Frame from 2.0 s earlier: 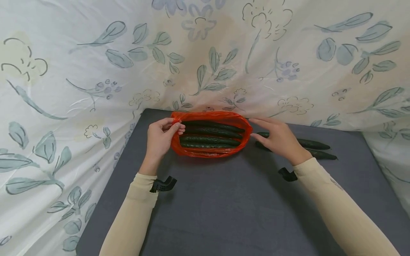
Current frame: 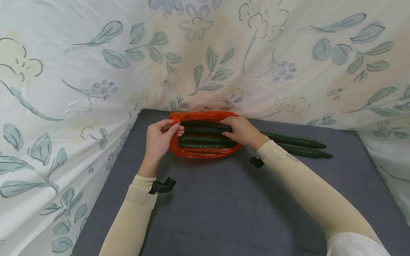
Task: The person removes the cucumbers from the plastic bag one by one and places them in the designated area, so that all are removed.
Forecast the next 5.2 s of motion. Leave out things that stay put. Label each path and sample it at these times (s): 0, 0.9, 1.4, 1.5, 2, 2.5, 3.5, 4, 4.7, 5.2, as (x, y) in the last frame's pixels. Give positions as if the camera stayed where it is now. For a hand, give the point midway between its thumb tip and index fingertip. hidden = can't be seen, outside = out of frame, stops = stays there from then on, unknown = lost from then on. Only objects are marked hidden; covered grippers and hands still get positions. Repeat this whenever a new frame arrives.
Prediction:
dark green cucumber: (210, 131) (210, 131) (210, 130) (210, 131) (210, 132) (209, 132) (208, 127) (209, 128) (212, 129) (219, 129)
right hand: (222, 129) (220, 132) (221, 131) (221, 131) (219, 133) (220, 134) (218, 128) (221, 129) (233, 132) (244, 131)

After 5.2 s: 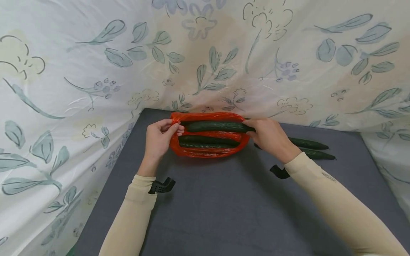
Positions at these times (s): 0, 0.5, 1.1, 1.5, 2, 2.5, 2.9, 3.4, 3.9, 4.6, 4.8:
dark green cucumber: (222, 127) (232, 129) (247, 134) (256, 137) (263, 140) (279, 143) (289, 142) (292, 149) (292, 154) (291, 153) (293, 150)
right hand: (247, 129) (256, 132) (271, 137) (280, 141) (290, 144) (306, 149) (315, 149) (317, 155) (315, 159) stops

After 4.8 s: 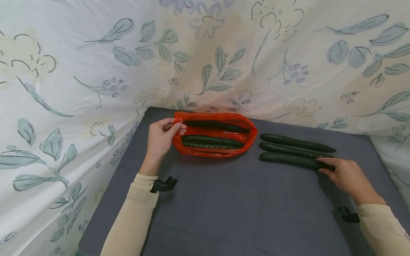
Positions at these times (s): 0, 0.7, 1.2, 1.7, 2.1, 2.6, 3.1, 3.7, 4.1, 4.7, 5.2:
dark green cucumber: (297, 159) (297, 161) (297, 162) (308, 165) stops
right hand: (321, 166) (320, 167) (321, 168) (315, 160) (306, 153) (296, 145) (284, 141) (267, 139) (257, 138) (240, 136) (232, 135)

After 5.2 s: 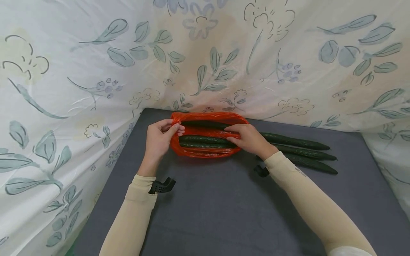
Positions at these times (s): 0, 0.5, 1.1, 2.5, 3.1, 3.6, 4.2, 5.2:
dark green cucumber: (208, 140) (208, 140) (209, 140) (209, 139) (210, 132) (210, 130) (212, 131) (222, 134)
right hand: (227, 135) (223, 137) (222, 139) (221, 140) (221, 133) (221, 131) (227, 132) (243, 136)

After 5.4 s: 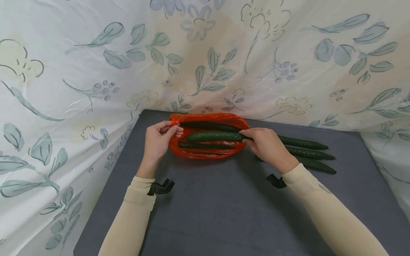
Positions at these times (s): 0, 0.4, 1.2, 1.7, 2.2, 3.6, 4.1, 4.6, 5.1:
dark green cucumber: (222, 136) (231, 139) (248, 141) (260, 144) (271, 152) (286, 166) (286, 168) (285, 169) (290, 175)
right hand: (243, 137) (252, 141) (273, 147) (285, 150) (300, 157) (317, 173) (314, 175) stops

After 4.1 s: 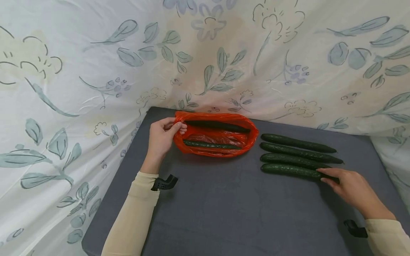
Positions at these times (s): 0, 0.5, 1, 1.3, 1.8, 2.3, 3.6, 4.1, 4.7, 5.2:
dark green cucumber: (299, 171) (298, 171) (304, 177) stops
right hand: (322, 176) (321, 180) (323, 179) (317, 173) (303, 160) (283, 149) (245, 141) (234, 143) (226, 143) (222, 150)

